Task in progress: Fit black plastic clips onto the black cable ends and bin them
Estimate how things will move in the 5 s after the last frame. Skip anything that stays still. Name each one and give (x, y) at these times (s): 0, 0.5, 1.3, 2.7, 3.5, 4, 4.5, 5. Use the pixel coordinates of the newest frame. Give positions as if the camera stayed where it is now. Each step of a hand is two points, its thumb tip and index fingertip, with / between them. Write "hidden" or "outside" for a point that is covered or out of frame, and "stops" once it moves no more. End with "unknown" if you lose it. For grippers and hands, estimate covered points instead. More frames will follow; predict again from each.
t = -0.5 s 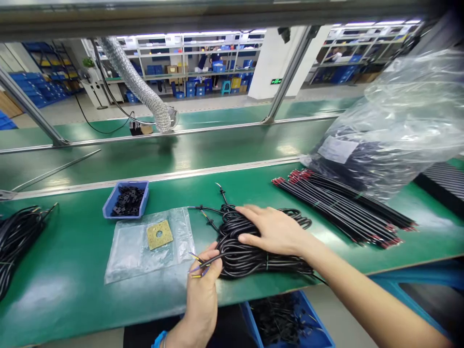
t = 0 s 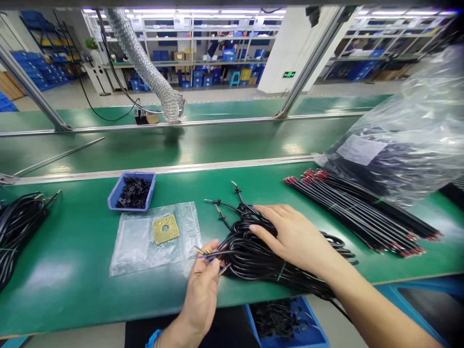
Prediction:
black cable bundle with green tie: (276, 256) (274, 257) (278, 251) (275, 250) (283, 250) (285, 246) (287, 247) (289, 248)
small black plastic clip: hidden hidden hidden hidden (171, 235) (182, 245) (198, 259) (202, 272)
left hand: (219, 257)/(218, 242) (224, 262)/(231, 255) (218, 269)/(214, 251) (129, 199)/(136, 196) (171, 230)/(173, 232) (177, 232)/(175, 241) (193, 254)/(191, 265) (210, 283)/(196, 262)
right hand: (251, 222)/(253, 211) (233, 212)/(235, 213) (238, 296)/(230, 291) (231, 288)/(215, 285) (235, 263)/(232, 256) (231, 255)/(228, 250) (230, 267)/(221, 263) (235, 267)/(226, 264)

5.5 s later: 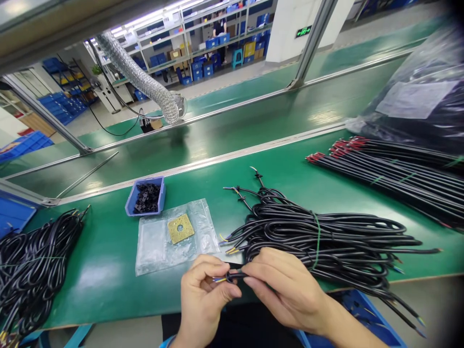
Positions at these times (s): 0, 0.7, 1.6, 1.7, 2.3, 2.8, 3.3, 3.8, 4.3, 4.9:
small black plastic clip: (233, 276) (245, 283) hidden hidden hidden hidden hidden hidden hidden hidden
small black plastic clip: hidden hidden hidden hidden hidden hidden (192, 243) (213, 268) (230, 278) (241, 289)
left hand: (242, 287)/(228, 270) (264, 294)/(251, 277) outside/(260, 332) (218, 310)/(221, 298) (153, 204)/(156, 199) (185, 232)/(189, 234) (189, 240)/(192, 247) (212, 269)/(207, 274) (239, 295)/(221, 266) (245, 296)/(240, 284)
right hand: (251, 277)/(242, 276) (252, 278)/(258, 297) (233, 270)/(233, 278) (234, 278)/(234, 285) (238, 283)/(227, 282) (239, 285)/(230, 285) (242, 273)/(235, 274) (241, 271)/(235, 273) (246, 280)/(244, 282) (252, 284)/(247, 290)

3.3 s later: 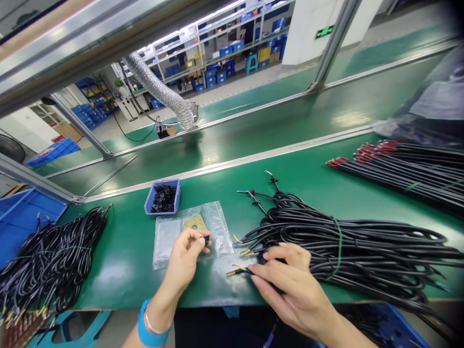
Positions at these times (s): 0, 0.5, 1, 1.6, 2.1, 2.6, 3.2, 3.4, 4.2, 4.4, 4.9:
small black plastic clip: (207, 240) (228, 264) (245, 276) (256, 287) (258, 288) (259, 289) hidden hidden hidden hidden hidden
left hand: (204, 237)/(207, 244) (227, 264)/(222, 270) (254, 291)/(236, 263) (260, 294)/(254, 282) (262, 295)/(259, 283) (253, 296)/(243, 270) outside/(287, 347) outside/(266, 339) (168, 211)/(172, 208) (189, 222)/(192, 222) (200, 223)/(201, 232)
right hand: (258, 271)/(250, 271) (257, 268)/(250, 270) (261, 277)/(259, 280) (268, 283)/(262, 289) (269, 285)/(263, 286) (268, 285)/(263, 290) (261, 287)/(255, 289) (254, 274)/(240, 275) (259, 280)/(244, 281) (258, 281)/(244, 282) (254, 277)/(249, 279)

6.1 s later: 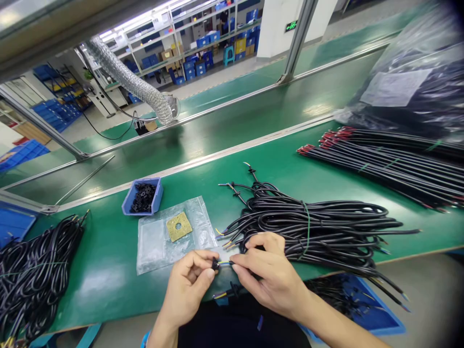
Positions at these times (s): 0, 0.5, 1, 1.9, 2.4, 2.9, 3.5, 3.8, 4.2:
black cable bundle with green tie: (300, 227) (302, 228) (301, 228) (301, 231) (301, 231) (300, 234) (297, 232) (289, 227) (290, 224)
small black plastic clip: (215, 264) (224, 271) (237, 275) (241, 278) (240, 281) hidden hidden hidden hidden
left hand: (213, 270)/(210, 274) (223, 277)/(218, 275) (242, 284)/(234, 270) (247, 281)/(247, 275) (233, 284)/(227, 260) (237, 280)/(245, 265) (243, 284)/(251, 258) (256, 303)/(264, 277) (146, 209)/(152, 204)
right hand: (238, 261)/(233, 263) (236, 268)/(232, 269) (249, 271)/(246, 275) (250, 273)/(244, 279) (247, 273)/(239, 275) (250, 251)/(250, 242) (255, 242)/(247, 243) (266, 263)/(246, 250) (255, 254)/(244, 250)

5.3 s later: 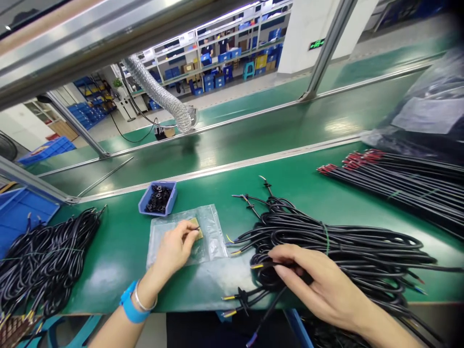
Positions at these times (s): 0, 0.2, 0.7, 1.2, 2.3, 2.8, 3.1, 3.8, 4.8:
small black plastic clip: (198, 229) (201, 235) (210, 240) (236, 254) (270, 272) (274, 270) (273, 269) (269, 272) hidden
left hand: (196, 230)/(198, 229) (198, 233)/(200, 236) (209, 236)/(208, 247) (234, 252)/(231, 262) (282, 279)/(273, 267) (287, 278)/(277, 267) (278, 279)/(266, 258) (268, 275)/(258, 260) (205, 259)/(210, 259)
right hand: (278, 263)/(268, 258) (278, 263)/(268, 259) (275, 261)/(267, 260) (271, 258)/(267, 259) (280, 270)/(274, 275) (283, 268)/(278, 275) (283, 270)/(278, 274) (279, 269)/(273, 274) (266, 239)/(255, 234)

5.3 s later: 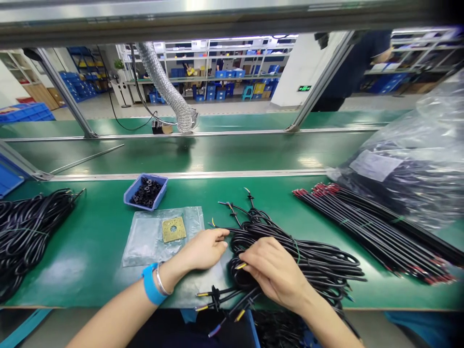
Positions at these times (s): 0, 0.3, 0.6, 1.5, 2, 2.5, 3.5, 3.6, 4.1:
black cable bundle with green tie: (289, 259) (285, 258) (280, 254) (287, 253) (288, 254) (291, 252) stops
small black plastic clip: hidden hidden hidden hidden hidden (207, 237) (228, 250) (228, 250) (233, 252)
left hand: (225, 244)/(233, 232) (223, 254)/(232, 242) (221, 251)/(220, 255) (157, 199)/(160, 193) (181, 230)/(182, 239) (203, 237)/(200, 243) (237, 259)/(223, 245) (238, 258)/(222, 244) (235, 257)/(236, 251)
right hand: (245, 260)/(238, 258) (234, 254)/(227, 251) (233, 253)/(227, 253) (235, 252)/(229, 253) (239, 253)/(233, 251) (240, 246)/(234, 245) (241, 251)/(234, 250) (241, 250)/(235, 248) (248, 249)/(241, 257)

